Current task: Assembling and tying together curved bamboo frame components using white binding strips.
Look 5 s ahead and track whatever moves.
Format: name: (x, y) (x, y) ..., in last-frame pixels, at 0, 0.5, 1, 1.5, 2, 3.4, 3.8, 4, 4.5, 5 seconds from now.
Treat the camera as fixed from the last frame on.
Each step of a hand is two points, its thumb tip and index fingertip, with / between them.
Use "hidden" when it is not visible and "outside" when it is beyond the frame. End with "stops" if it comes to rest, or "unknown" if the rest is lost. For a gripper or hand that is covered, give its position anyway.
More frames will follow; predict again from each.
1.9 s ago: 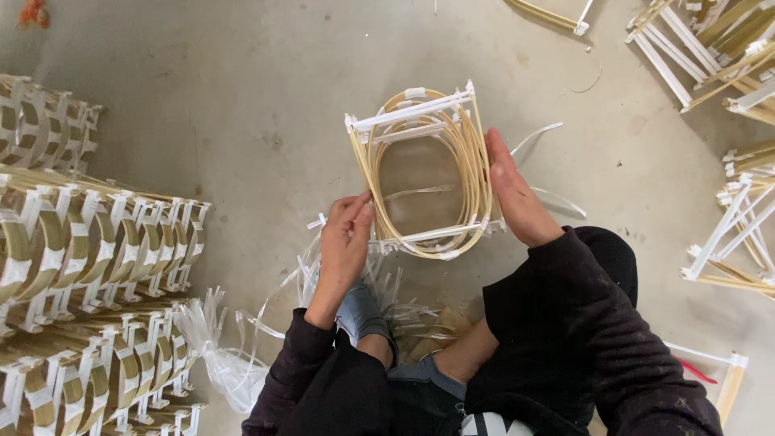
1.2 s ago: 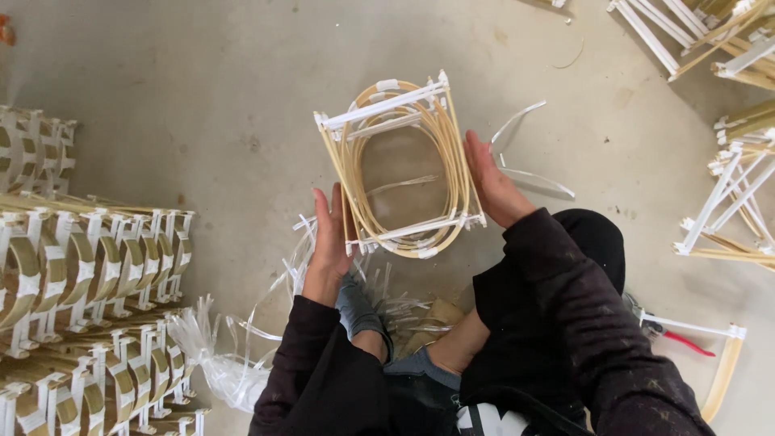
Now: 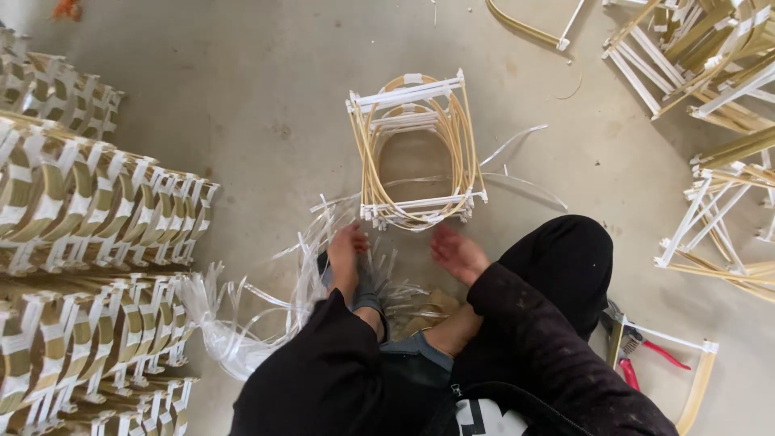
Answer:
white binding strip: (506, 143) (506, 143) (506, 143) (506, 143) (363, 169) (331, 190) (342, 188) (340, 186) (321, 169) (326, 161)
left hand: (346, 226)/(356, 224) (367, 243)/(366, 235) (361, 242)/(360, 233) (334, 198)/(336, 193) (335, 175)/(337, 169) (305, 171)/(317, 161) (306, 167)/(315, 167) (304, 168)/(312, 167) (294, 171)/(302, 169) (294, 162)/(300, 158)
right hand: (447, 234)/(440, 227) (442, 238)/(434, 228) (439, 236)/(431, 225) (438, 194)/(419, 189) (365, 141)/(374, 140) (367, 170)/(371, 166) (396, 182)/(400, 171) (389, 180)/(398, 172) (356, 131)/(351, 140) (348, 137)/(341, 134)

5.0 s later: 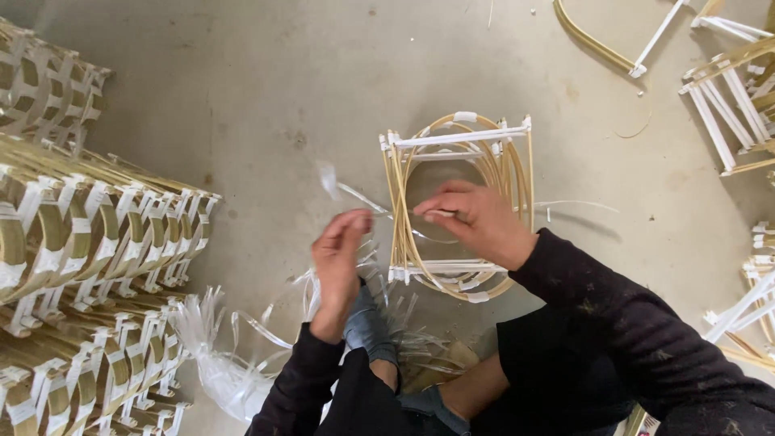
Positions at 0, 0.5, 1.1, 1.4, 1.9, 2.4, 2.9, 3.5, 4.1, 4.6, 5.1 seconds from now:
white binding strip: (385, 218) (387, 208) (317, 209) (398, 204) (428, 209) (403, 204) (400, 217) (415, 181) (400, 188) (404, 186) (397, 200)
left hand: (352, 221)/(358, 215) (387, 216)/(395, 208) (333, 219)/(339, 212) (398, 217)/(407, 207) (418, 218)/(426, 205) (374, 215)/(380, 210) (342, 197)/(350, 216) (400, 202)/(408, 206) (392, 196)/(395, 187) (392, 200)/(391, 193) (390, 201)/(389, 192)
right hand: (428, 218)/(419, 210) (413, 207)/(409, 206) (435, 198)/(429, 191) (413, 221)/(401, 208) (415, 220)/(411, 198) (424, 190)/(420, 195) (439, 183)/(438, 198) (419, 192)/(409, 184) (407, 197)/(400, 188) (404, 193)/(401, 178) (409, 202)/(401, 203)

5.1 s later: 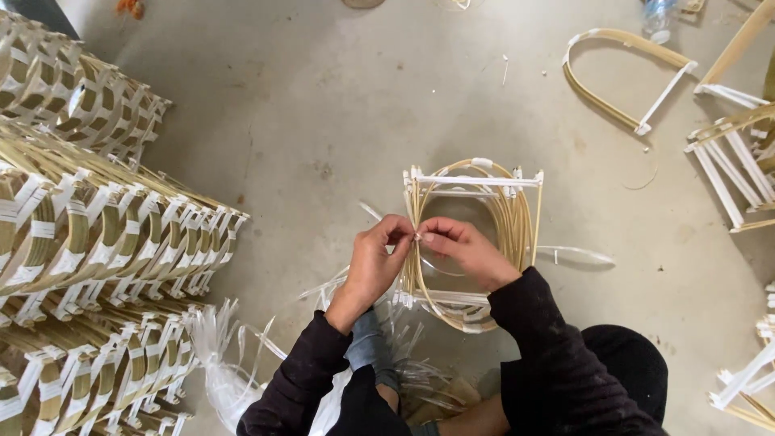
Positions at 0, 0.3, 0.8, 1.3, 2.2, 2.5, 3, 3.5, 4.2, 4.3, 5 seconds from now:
white binding strip: (417, 236) (415, 234) (433, 206) stops
white binding strip: (564, 249) (564, 249) (564, 249) (528, 251) (535, 236) (530, 252) (534, 250) (530, 244) (546, 234) (555, 229) (558, 249)
left hand: (410, 236)/(409, 228) (415, 240)/(409, 235) (432, 265)/(428, 230) (473, 268)/(476, 257) (459, 251)/(455, 244) (455, 245)/(450, 245) (500, 247)/(474, 248) (535, 239)/(541, 236) (529, 252)/(548, 242) (529, 246)/(545, 246) (531, 243)/(539, 246)
right hand: (427, 239)/(420, 239) (429, 234)/(418, 236) (486, 217)/(483, 195) (528, 255)/(534, 245) (602, 237)/(588, 222) (556, 238)/(576, 219) (538, 261)/(541, 260) (528, 255)/(535, 251) (545, 256)/(532, 245) (566, 225)/(557, 217) (577, 237)/(575, 214)

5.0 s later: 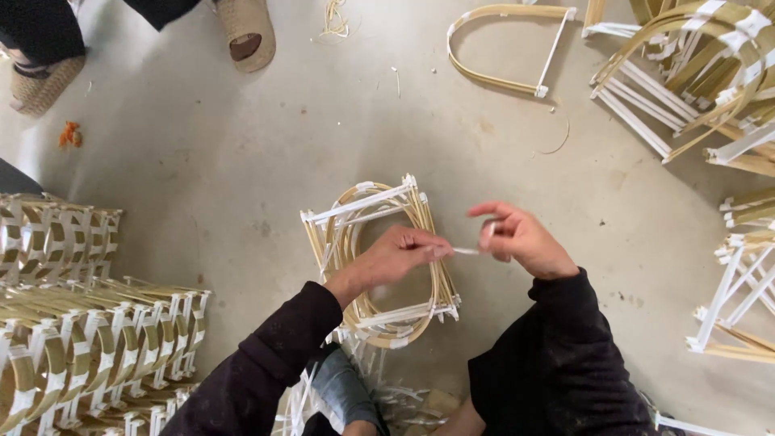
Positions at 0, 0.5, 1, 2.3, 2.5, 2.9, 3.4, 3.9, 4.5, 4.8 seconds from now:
white binding strip: (464, 251) (442, 246) (433, 237) (454, 234) (458, 223) (454, 224) (430, 230) (422, 225) (428, 245) (436, 242)
left hand: (440, 252)/(451, 251) (436, 279)/(449, 264) (410, 269)/(419, 266) (452, 240)/(448, 249) (449, 230)/(452, 240) (439, 252)/(438, 238) (431, 242)/(427, 240) (429, 241)/(425, 235) (432, 251)/(430, 236) (441, 250)/(435, 242)
right hand: (483, 232)/(479, 209) (446, 246)/(442, 236) (447, 217)/(441, 220) (470, 225)/(465, 221) (452, 241)/(443, 225) (448, 236)/(442, 231) (450, 244)/(447, 239) (441, 231)/(437, 232) (442, 242)/(431, 240) (450, 240)/(441, 243)

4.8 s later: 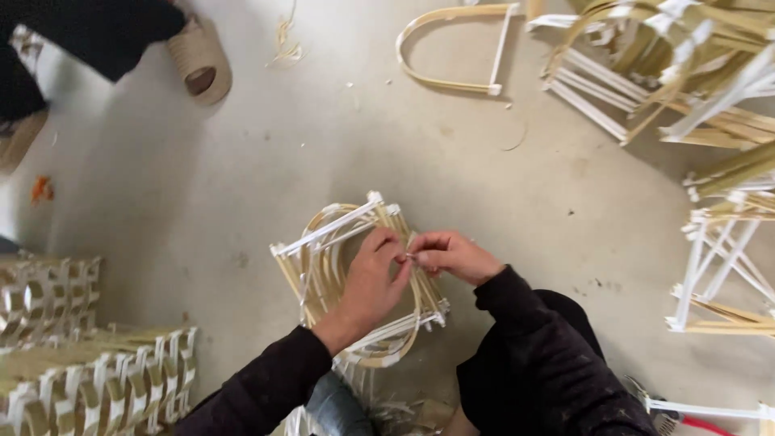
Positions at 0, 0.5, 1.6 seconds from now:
stack of curved bamboo frames: (358, 279) (358, 279) (376, 280)
white binding strip: (408, 254) (408, 255) (426, 259)
left hand: (408, 264)/(400, 256) (423, 357)/(396, 304) (404, 358)/(414, 325)
right hand: (420, 250)/(412, 255) (437, 214)/(432, 210) (448, 216)/(444, 207)

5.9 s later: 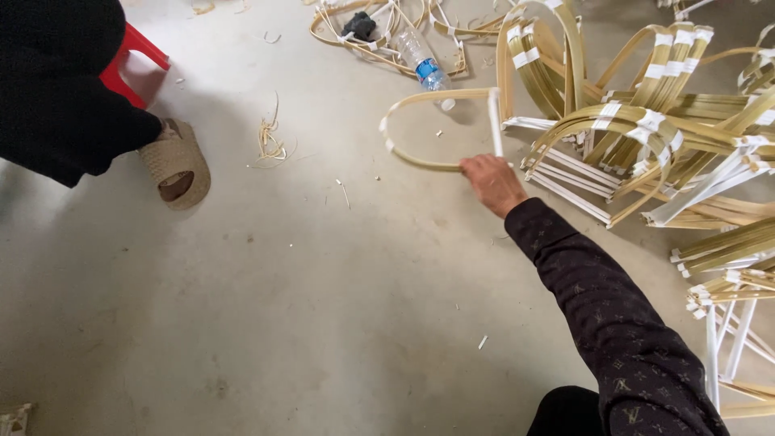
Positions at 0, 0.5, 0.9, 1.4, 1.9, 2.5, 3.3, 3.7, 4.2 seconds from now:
single U-shaped bamboo frame: (442, 128) (504, 143) (635, 316) hidden hidden hidden hidden hidden hidden
right hand: (467, 174)/(464, 170) (535, 188)/(530, 171) (714, 386)/(703, 352) outside outside outside (490, 310)/(439, 315) outside outside

